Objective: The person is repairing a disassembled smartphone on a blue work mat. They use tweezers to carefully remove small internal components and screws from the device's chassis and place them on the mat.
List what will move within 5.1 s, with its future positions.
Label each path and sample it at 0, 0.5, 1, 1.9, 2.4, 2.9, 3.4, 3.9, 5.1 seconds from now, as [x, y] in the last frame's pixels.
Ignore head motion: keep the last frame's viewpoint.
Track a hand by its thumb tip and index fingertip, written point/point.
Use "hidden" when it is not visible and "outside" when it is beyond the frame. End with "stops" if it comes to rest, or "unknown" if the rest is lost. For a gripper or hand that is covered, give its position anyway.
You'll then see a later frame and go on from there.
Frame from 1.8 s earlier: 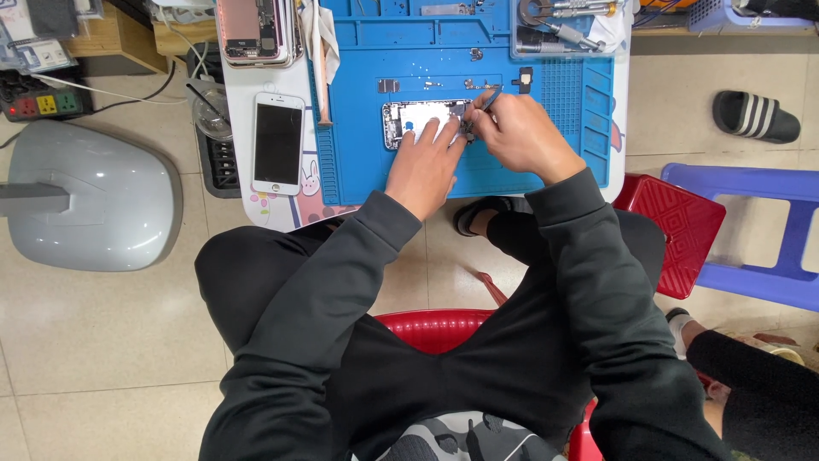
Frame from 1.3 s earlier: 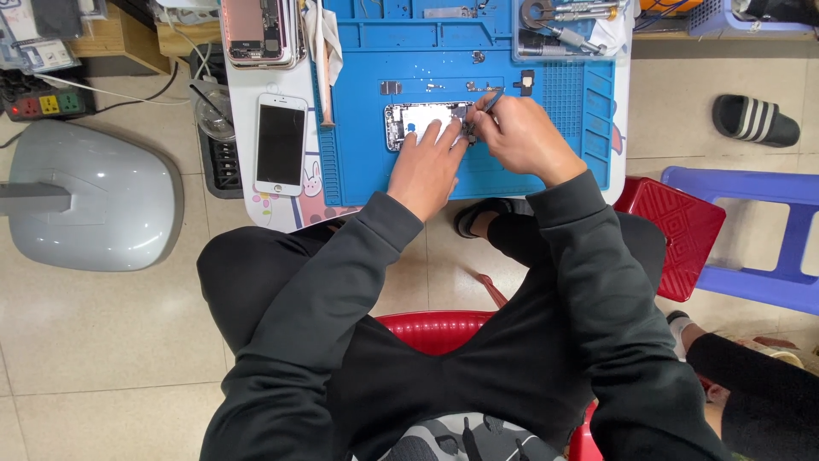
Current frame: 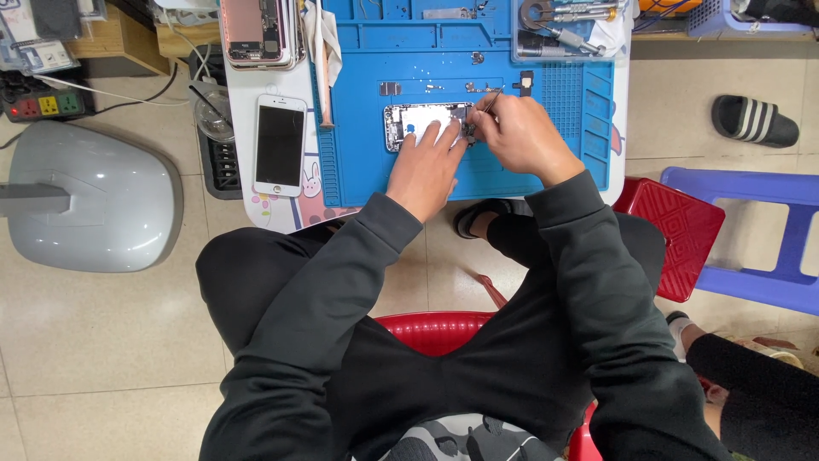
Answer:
metal tweezers: [488, 106] [489, 104] [492, 105] [479, 120] [477, 124] [479, 126] [492, 92] [502, 83] [512, 106]
tiny dark phone component: hidden hidden hidden hidden hidden hidden [452, 112] [448, 107] [457, 92]
left hand: [452, 181]/[461, 142] [453, 181]/[464, 140] [452, 178]/[459, 140] [451, 177]/[453, 145] [453, 177]/[455, 144] [453, 176]/[454, 142] [426, 115]/[424, 93] [442, 106]/[437, 110] [448, 92]/[446, 92]
right hand: [476, 114]/[473, 120] [478, 114]/[473, 125] [482, 111]/[477, 122] [475, 128]/[475, 131] [471, 135]/[470, 135] [469, 134]/[468, 133] [461, 96]/[455, 106] [473, 82]/[462, 96] [470, 98]/[473, 95]

